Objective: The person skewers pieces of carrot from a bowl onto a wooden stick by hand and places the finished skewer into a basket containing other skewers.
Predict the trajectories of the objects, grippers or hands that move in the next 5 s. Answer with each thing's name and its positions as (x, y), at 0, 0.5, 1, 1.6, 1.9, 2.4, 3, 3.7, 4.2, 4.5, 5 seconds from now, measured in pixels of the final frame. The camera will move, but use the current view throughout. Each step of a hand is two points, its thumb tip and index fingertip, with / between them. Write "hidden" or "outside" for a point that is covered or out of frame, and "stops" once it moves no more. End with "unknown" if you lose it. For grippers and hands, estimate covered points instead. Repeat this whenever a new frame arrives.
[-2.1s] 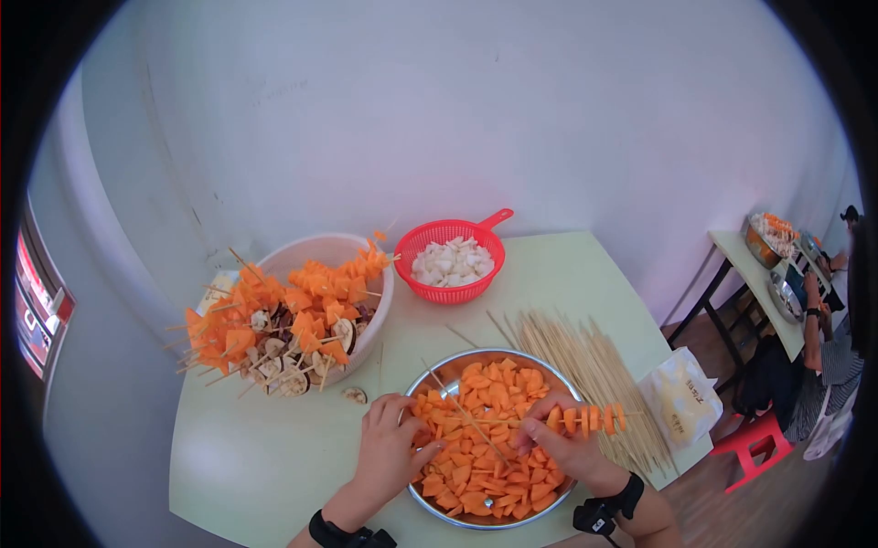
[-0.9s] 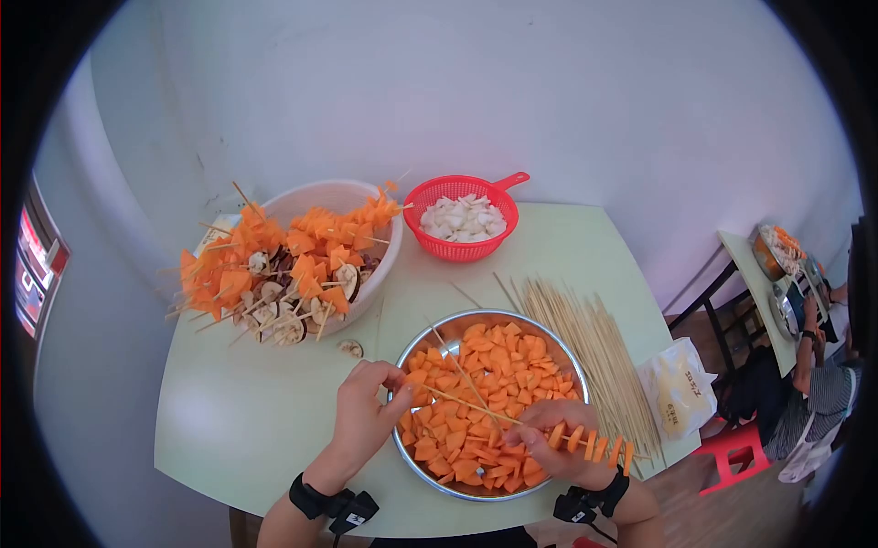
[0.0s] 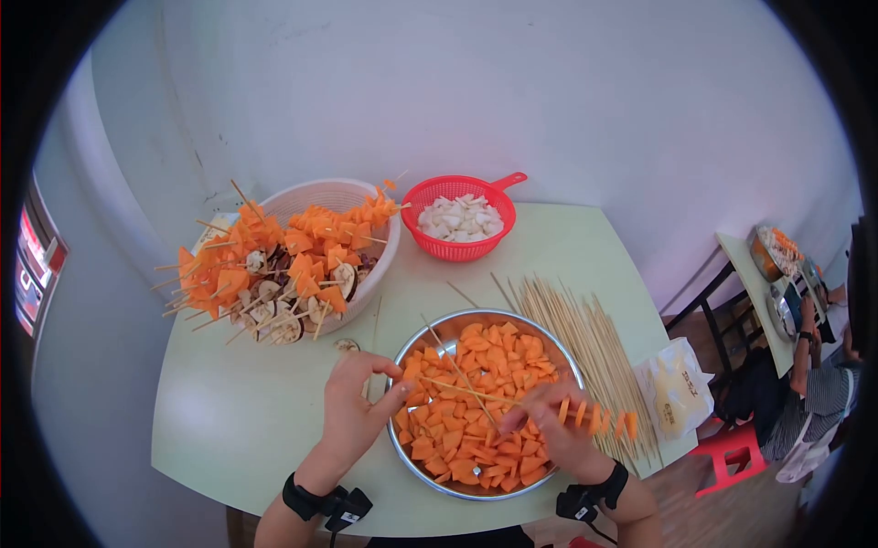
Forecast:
wooden skewer with carrot slices: (528, 406) (538, 376) (534, 374) (542, 374) (533, 391) (501, 369) (484, 392) (469, 397) (529, 376) (546, 368) (552, 390)
carrot piece: (410, 375) (425, 393) (430, 398) (438, 408) (454, 416) (416, 390) (433, 405) (441, 403) (563, 366) (565, 371) (564, 390)
left hand: (404, 382)/(391, 375) (420, 411)/(414, 399) (425, 412)/(418, 401) (432, 421)/(423, 410) (451, 432)/(442, 421) (406, 400)/(404, 389) (421, 419)/(420, 410) (431, 421)/(425, 408) (387, 378)/(381, 363) (405, 408)/(407, 393) (412, 398)/(406, 385)
right hand: (530, 407)/(523, 412) (601, 347)/(560, 370) (565, 356)/(549, 363) (564, 355)/(546, 364) (533, 386)/(518, 390) (601, 330)/(566, 330) (568, 356)/(534, 359) (550, 375)/(515, 359) (546, 376)/(547, 365) (546, 374)/(546, 363) (539, 393)/(536, 383)

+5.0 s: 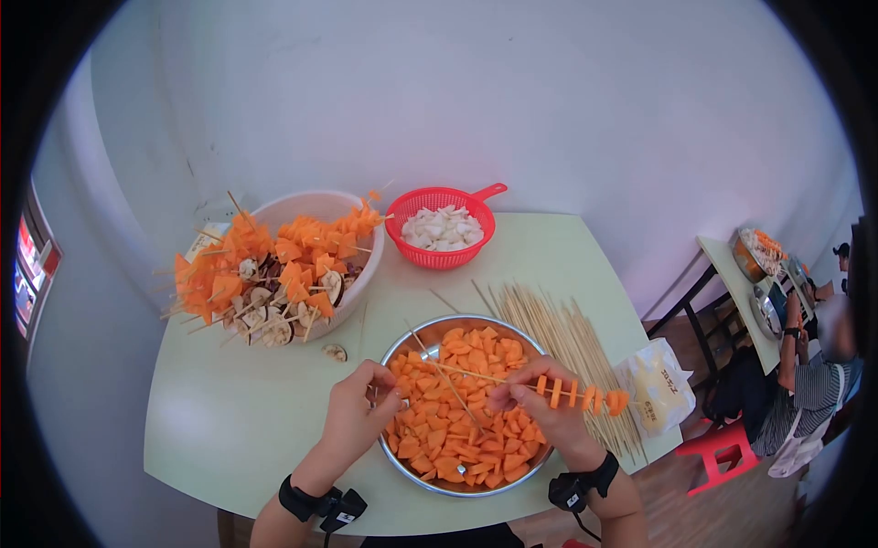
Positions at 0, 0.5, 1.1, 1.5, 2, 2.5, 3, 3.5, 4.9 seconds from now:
wooden skewer with carrot slices: (528, 388) (502, 418) (495, 429) (499, 440) (495, 426) (463, 386) (455, 394) (513, 403) (522, 439)
carrot piece: (540, 388) (518, 423) (506, 435) (491, 436) (504, 423) hidden hidden hidden hidden
carrot piece: hidden (395, 382) (398, 383) (438, 427) (450, 426) (419, 397) (425, 404) (519, 403) (533, 444)
left hand: (396, 398)/(391, 386) (392, 386)/(388, 381) (393, 389)/(390, 385) (428, 418)/(423, 410) (435, 434)/(440, 419) (407, 414)/(408, 405) (415, 420)/(414, 408) (426, 426)/(427, 414) (413, 401)/(407, 397)
right hand: (517, 391)/(513, 382) (493, 427)/(491, 418) (484, 435)/(474, 424) (471, 438)/(462, 425) (478, 440)/(474, 417) (549, 354)/(529, 352) (534, 365)/(512, 366) (480, 411)/(471, 410) (486, 430)/(485, 426)

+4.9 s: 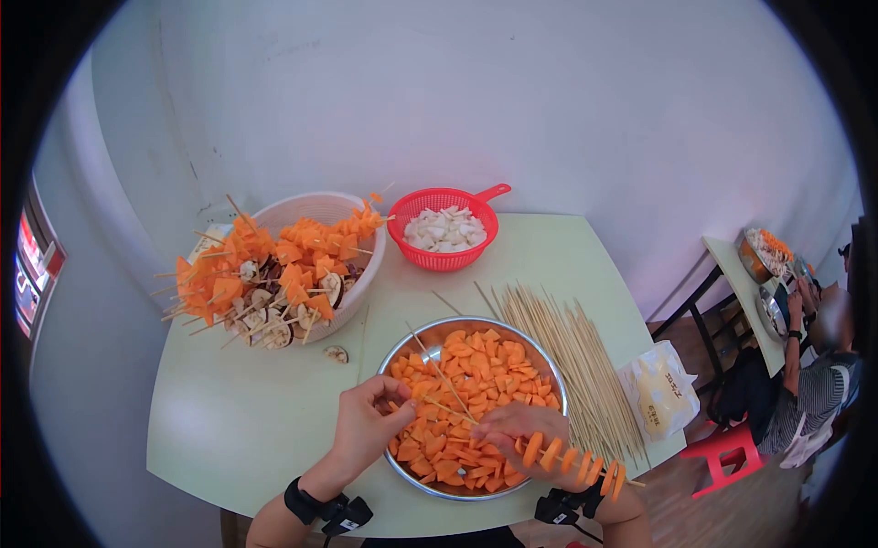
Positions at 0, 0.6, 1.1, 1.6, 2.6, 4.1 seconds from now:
wooden skewer with carrot slices: (521, 444) (532, 423) (492, 362) (480, 380) (466, 401) (476, 386)
carrot piece: (532, 449) (545, 423) hidden hidden hidden hidden
carrot piece: (416, 397) (443, 413) (414, 389) (429, 406) (438, 414) (441, 400)
left hand: (413, 404)/(407, 400) (435, 417)/(437, 398) (401, 405)/(404, 393) (418, 421)/(418, 409) (437, 430)/(429, 407) (419, 415)/(415, 404)
right hand: (485, 435)/(484, 430) (493, 430)/(488, 423) (584, 340)/(568, 317) (557, 352)/(538, 349) (538, 367)/(519, 361) (562, 353)/(541, 335)

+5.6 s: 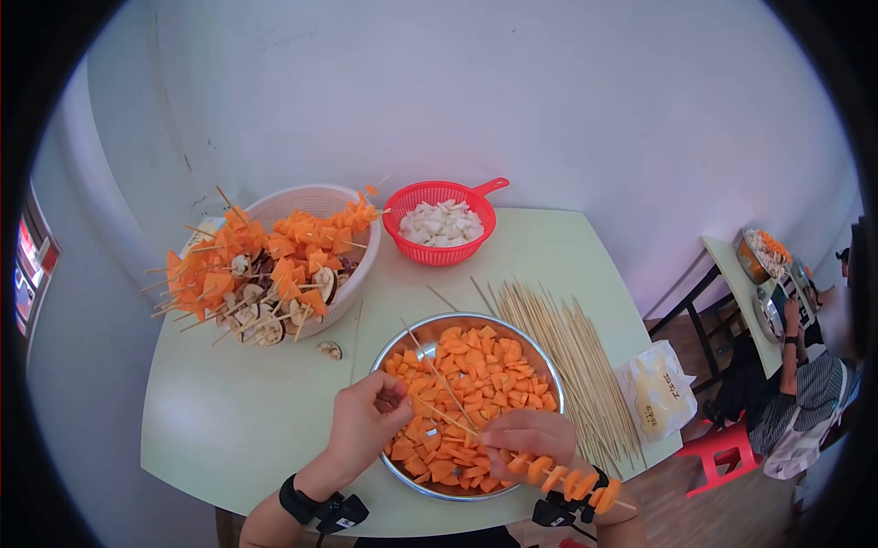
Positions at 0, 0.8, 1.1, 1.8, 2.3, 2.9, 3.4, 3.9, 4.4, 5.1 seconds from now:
wooden skewer with carrot slices: (514, 462) (535, 445) (514, 464) (505, 458) (509, 394) (473, 392) (464, 375) (493, 397) (535, 399) (527, 451)
carrot piece: (519, 463) (542, 450) (519, 470) (508, 461) hidden hidden hidden hidden hidden hidden
carrot piece: (413, 400) (415, 397) (412, 394) (441, 424) hidden hidden (424, 396) (444, 410) (479, 429) (534, 455)
left hand: (407, 402)/(401, 399) (408, 401)/(403, 397) (406, 397)/(400, 394) (433, 424)/(426, 415) (423, 426)/(426, 414) (409, 414)/(415, 403) (413, 412)/(413, 403) (432, 425)/(433, 415) (425, 418)/(423, 405) (414, 405)/(408, 392)
right hand: (490, 449)/(488, 437) (500, 445)/(504, 427) (480, 459)/(484, 439) (475, 449)/(471, 432) (505, 394)/(495, 382) (577, 345)/(537, 337) (562, 357)/(525, 330) (457, 442)/(450, 393) (528, 387)/(526, 391) (480, 441)/(489, 435)

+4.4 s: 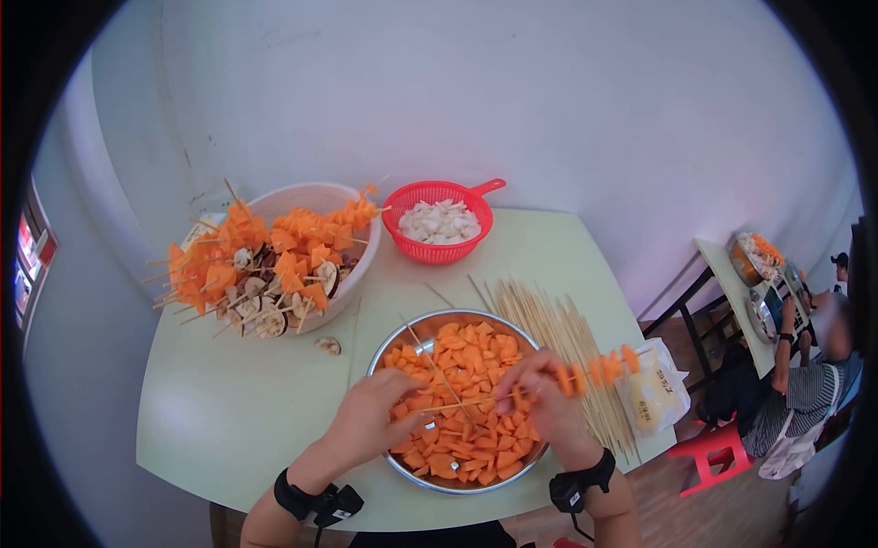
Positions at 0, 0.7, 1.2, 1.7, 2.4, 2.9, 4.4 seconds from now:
wooden skewer with carrot slices: (532, 390) (525, 441) (524, 441) (517, 453) (526, 424) (495, 442) (464, 389)
carrot piece: (478, 420) (532, 445) (533, 451) (523, 456) (543, 431) hidden hidden
carrot piece: hidden (413, 387) (421, 387) (419, 390) (424, 383) (438, 409) (410, 383)
left hand: (425, 411)/(423, 397) (413, 398)/(407, 385) (414, 393)/(408, 388) (414, 395)/(407, 391) (417, 394)/(414, 381) (430, 419)/(429, 409) (401, 380)/(393, 359)
right hand: (526, 379)/(523, 383) (480, 431)/(489, 426) (484, 431)/(498, 426) (473, 435)/(484, 433) (504, 407)/(484, 411) (452, 441)/(463, 418) (551, 360)/(512, 378)

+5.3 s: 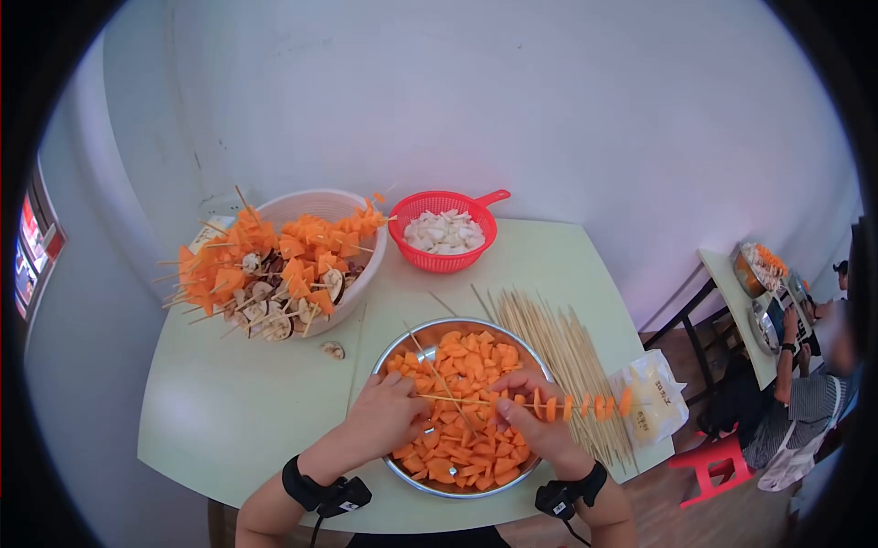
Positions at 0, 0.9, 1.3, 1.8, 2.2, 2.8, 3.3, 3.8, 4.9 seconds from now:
wooden skewer with carrot slices: (531, 404) (528, 411) (515, 412) (512, 431) (508, 434) (505, 435) (510, 435) (458, 372) (449, 374)
carrot piece: hidden hidden (409, 399) (409, 387) (410, 389) (410, 388) (412, 388) (356, 346) (343, 339)
left hand: (417, 427)/(424, 416) (409, 443)/(413, 428) (406, 410)/(403, 397) (401, 393)/(396, 386) (405, 398)/(399, 391) (405, 399)/(397, 395) (406, 399)/(399, 393) (354, 356)/(347, 353) (342, 356)/(333, 350)
right hand: (500, 403)/(497, 389) (491, 411)/(489, 395) (495, 414)/(492, 397) (483, 428)/(478, 411) (476, 429)/(470, 412) (473, 428)/(467, 414) (473, 429)/(470, 411) (566, 359)/(524, 360) (575, 364)/(520, 384)

